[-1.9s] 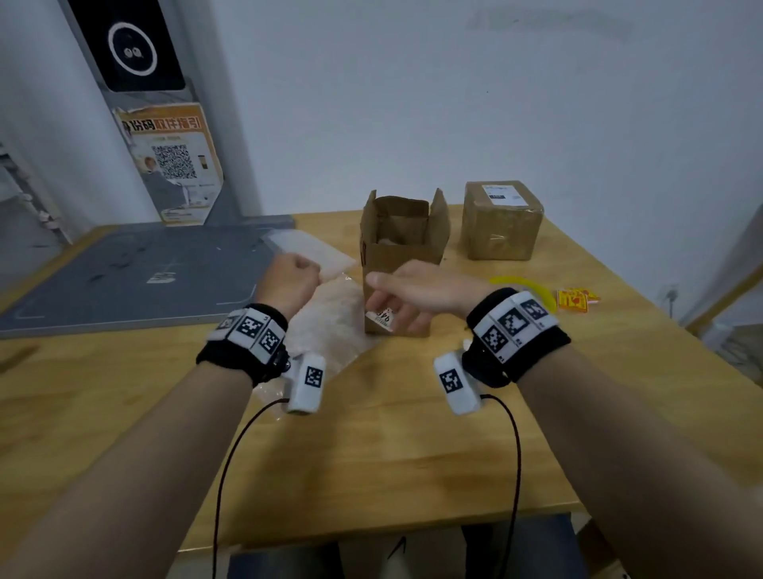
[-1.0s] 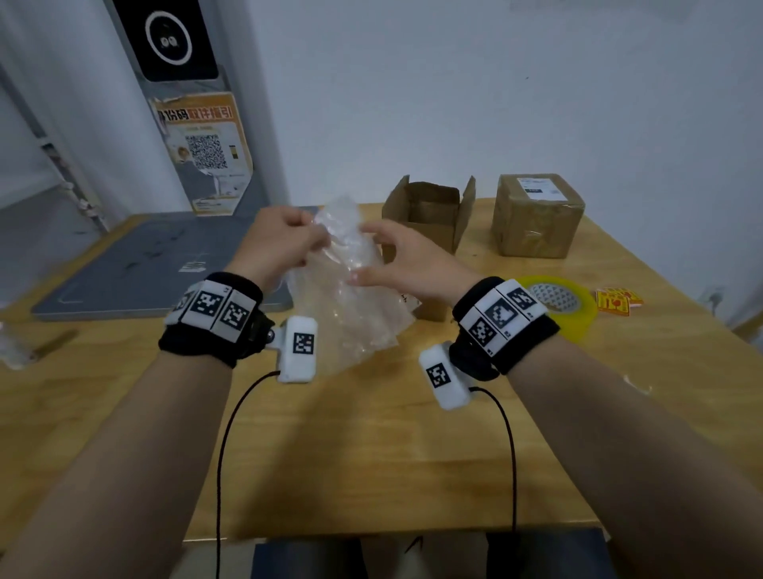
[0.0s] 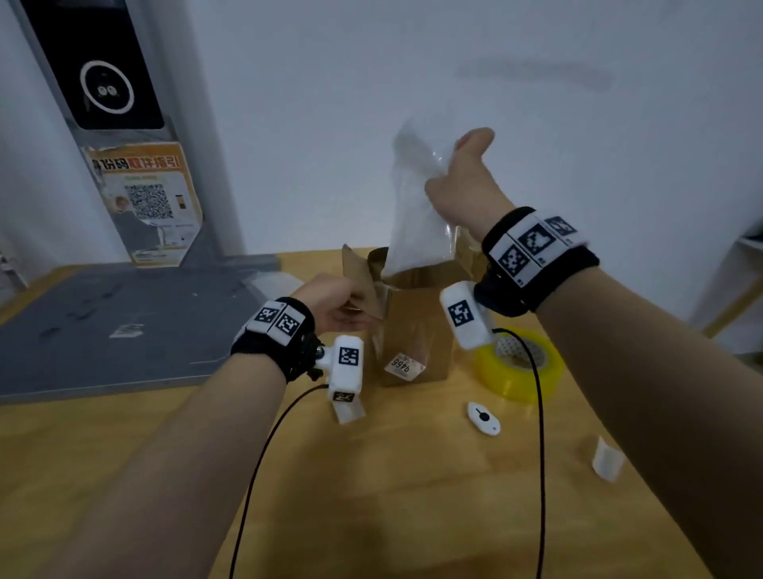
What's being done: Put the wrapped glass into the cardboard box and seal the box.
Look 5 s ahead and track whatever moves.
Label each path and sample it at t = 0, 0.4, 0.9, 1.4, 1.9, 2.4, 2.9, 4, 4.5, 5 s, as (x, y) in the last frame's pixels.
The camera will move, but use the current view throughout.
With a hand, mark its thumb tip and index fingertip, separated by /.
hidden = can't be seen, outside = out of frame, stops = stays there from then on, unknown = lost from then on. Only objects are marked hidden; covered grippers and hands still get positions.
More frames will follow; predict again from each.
large bubble wrap sheet: (421, 201) (394, 252) (376, 281) (381, 284) (393, 293) hidden hidden (386, 295) (390, 290) (390, 290)
small bubble wrap sheet: (273, 285) (273, 285) (273, 285) (273, 285) (273, 285) (273, 285) (273, 285) (273, 285) (273, 285) (315, 289)
oblong cardboard box: (412, 320) (406, 330) (396, 335) (396, 343) (401, 344) (396, 339) (396, 342) (391, 331) (410, 325) (410, 325)
left hand: (357, 296)/(364, 302) (393, 300)/(395, 303) (403, 320)/(373, 298) (407, 326)/(377, 299) (412, 329)/(376, 303) (408, 333)/(375, 301) (407, 330)/(375, 303) (371, 290)/(355, 279) (316, 314)/(309, 316) (308, 318)/(300, 315)
right hand: (438, 182)/(455, 150) (426, 239)/(410, 225) (392, 286)/(397, 291) (399, 308)/(398, 310) (383, 278)/(400, 303) (358, 290)/(384, 333) (357, 252)/(386, 306) (352, 230)/(369, 275) (398, 229)/(391, 279) (407, 228)/(396, 268)

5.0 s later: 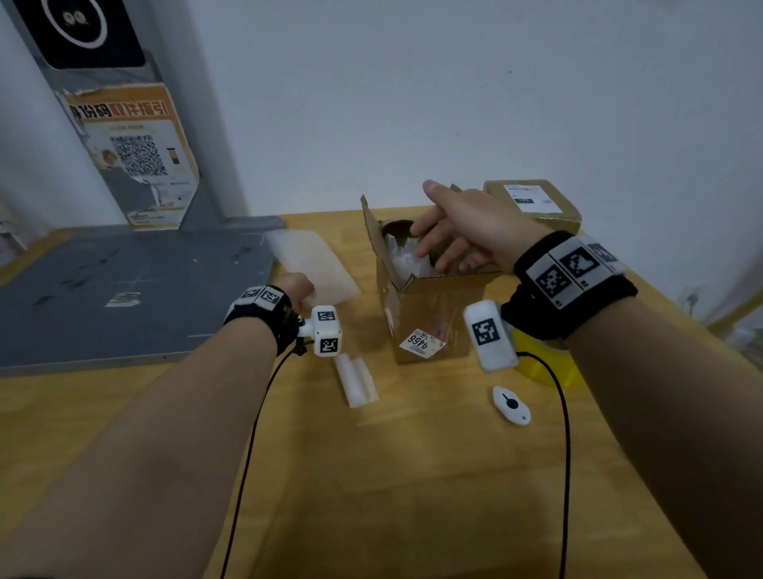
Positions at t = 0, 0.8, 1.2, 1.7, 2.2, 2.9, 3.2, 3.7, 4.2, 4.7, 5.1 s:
small bubble wrap sheet: (312, 265) (452, 156) (514, 130) (409, 202) (390, 205) (385, 236) (358, 222) (393, 257) (373, 265) (367, 266) (372, 260)
oblong cardboard box: (432, 303) (432, 303) (447, 303) (384, 290) (405, 300) (397, 297) stops
left hand: (316, 288)/(307, 285) (380, 158)/(388, 138) (468, 248)/(458, 228) (266, 244)/(308, 257) (407, 307)/(393, 288) (389, 319)/(386, 306) (392, 317)/(389, 307) (394, 315)/(388, 303) (393, 318)/(391, 306) (322, 221)/(334, 216) (290, 219)/(302, 197)
right hand: (430, 184)/(415, 233) (406, 176)/(411, 151) (477, 153)/(494, 163) (416, 197)/(433, 186) (410, 207)/(411, 221) (406, 222)/(410, 210) (382, 223)/(397, 225) (437, 270)/(440, 260) (398, 258)/(416, 281) (369, 244)/(403, 289) (385, 219)/(397, 268)

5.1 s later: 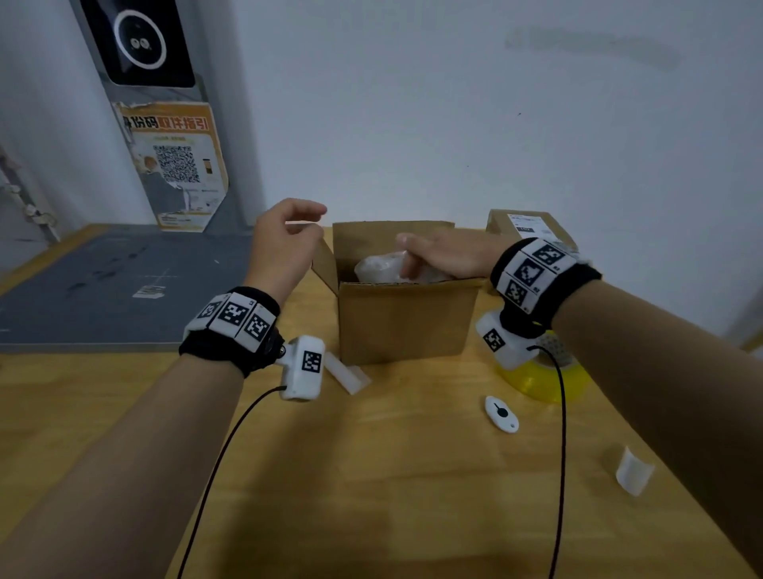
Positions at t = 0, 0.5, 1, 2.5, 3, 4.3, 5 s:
small bubble wrap sheet: (384, 269) (405, 268) (405, 268) hidden hidden hidden hidden
oblong cardboard box: (403, 304) (408, 305) (407, 306) (404, 311) (401, 312) (429, 331) (416, 337)
yellow tape roll: (542, 369) (542, 369) (542, 369) (542, 369) (542, 369) (546, 311) (440, 254)
left hand: (314, 228)/(326, 210) (333, 222)/(354, 246) (373, 284)/(365, 267) (413, 286)/(397, 271) (410, 295)/(396, 269) (420, 282)/(417, 305) (410, 270)/(396, 247)
right hand: (398, 234)/(405, 279) (480, 209)/(443, 256) (479, 257)/(444, 283) (430, 274)/(429, 256) (428, 274)/(427, 268) (524, 283)/(537, 309) (439, 227)/(452, 227)

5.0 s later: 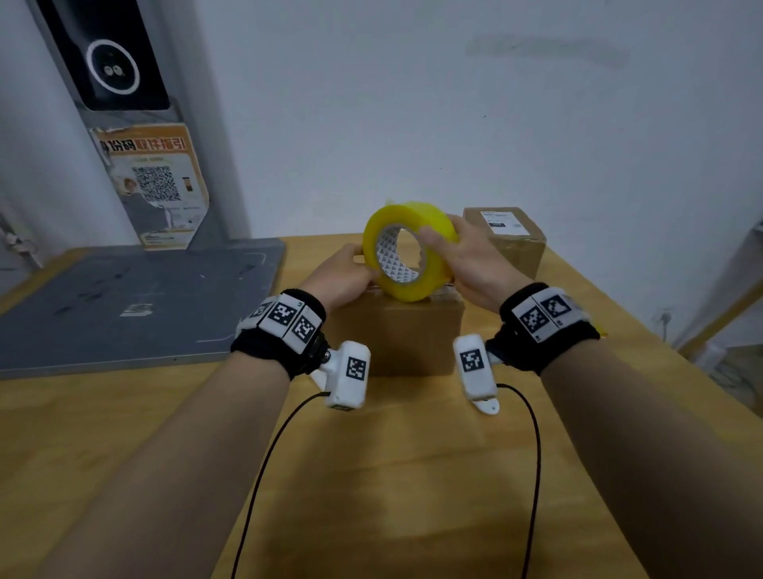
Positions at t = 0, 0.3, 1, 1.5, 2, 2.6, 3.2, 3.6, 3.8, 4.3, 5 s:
oblong cardboard box: (396, 331) (399, 329) (409, 329) (412, 323) stops
yellow tape roll: (409, 251) (416, 249) (428, 245) (433, 245) (433, 244) (421, 240) (448, 243) (444, 240) (447, 246) stops
left hand: (386, 269)/(372, 248) (372, 273)/(376, 276) (375, 300)/(380, 273) (392, 223)/(387, 245) (384, 228)/(381, 237) (361, 204)/(355, 215) (342, 246)/(346, 248) (337, 267)/(344, 266) (337, 264)/(343, 264) (304, 257)/(297, 260) (324, 285)/(319, 292)
right hand: (407, 227)/(422, 226) (416, 269)/(440, 259) (446, 240)/(447, 224) (447, 243)/(446, 220) (438, 252)/(445, 239) (421, 242)/(432, 242) (459, 246)/(473, 230) (461, 227)/(478, 219) (460, 242)/(477, 232) (471, 246)/(480, 225) (472, 248)/(479, 225)

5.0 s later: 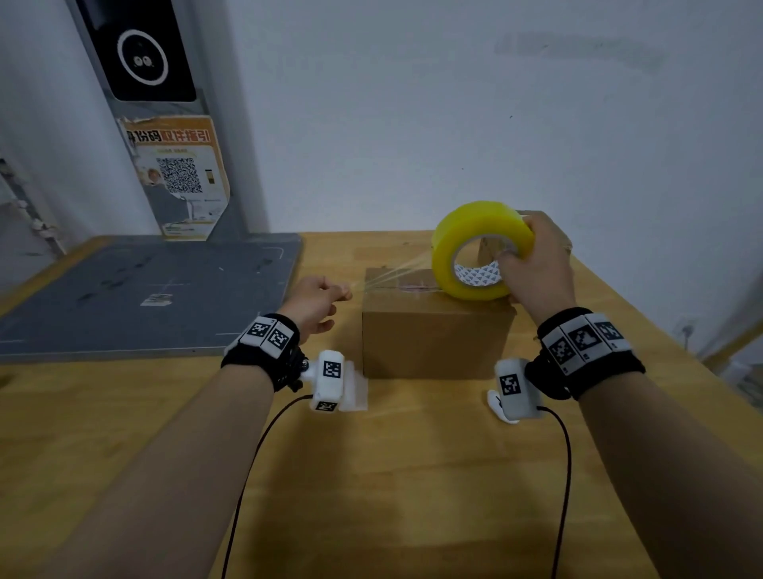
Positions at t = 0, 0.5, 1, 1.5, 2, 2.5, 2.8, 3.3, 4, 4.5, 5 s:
oblong cardboard box: (435, 326) (435, 326) (436, 324) (398, 326) (406, 338) (411, 336) (413, 330) (419, 329) (428, 315) (430, 303) (434, 299)
yellow tape roll: (482, 251) (480, 251) (479, 250) (438, 254) (413, 253) (411, 252) (426, 249) (444, 269) (478, 300) (479, 357) (480, 362)
left hand: (345, 284)/(340, 290) (344, 287)/(342, 293) (362, 291)/(362, 320) (353, 275)/(326, 268) (410, 327)/(394, 288) (430, 316)/(397, 271) (432, 309)/(389, 270) (411, 323)/(394, 274) (438, 306)/(420, 269) (441, 309)/(420, 268) (440, 306)/(419, 263)
right hand: (500, 252)/(507, 228) (504, 254)/(508, 227) (499, 252)/(506, 227) (442, 272)/(464, 259) (396, 279)/(406, 269) (394, 246)/(411, 271) (422, 202)/(436, 242) (448, 218)/(461, 259) (468, 232)/(469, 255) (464, 291)/(472, 317) (463, 300)/(468, 326)

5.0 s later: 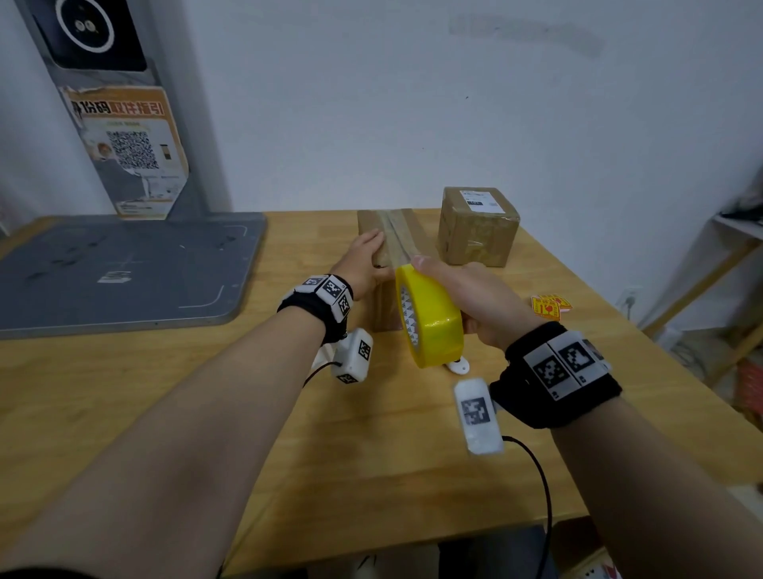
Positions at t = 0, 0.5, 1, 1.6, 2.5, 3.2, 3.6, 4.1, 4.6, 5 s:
oblong cardboard box: (389, 263) (394, 261) (404, 261) (404, 260) (395, 258) (380, 257) stops
yellow tape roll: (429, 315) (436, 313) (425, 336) (428, 333) (428, 333) (369, 325) (371, 336) stops
small white oval cutter: (458, 365) (458, 365) (458, 365) (458, 365) (458, 365) (458, 365) (458, 365) (457, 359) (430, 296) (391, 269)
left hand: (397, 272)/(377, 233) (404, 273)/(379, 233) (406, 278)/(381, 231) (389, 260)/(393, 271) (390, 277)/(373, 270) (384, 278)/(386, 298) (389, 289)/(385, 311) (381, 294)/(371, 307) (382, 292)/(376, 302) (381, 287)/(381, 297)
right hand: (410, 257)/(417, 283) (418, 253)/(428, 279) (410, 296)/(415, 308) (428, 242)/(420, 262) (404, 266)/(404, 246) (379, 271)/(399, 241) (380, 272)/(397, 247) (452, 352)/(481, 351) (426, 298)/(415, 301) (382, 274)/(389, 274)

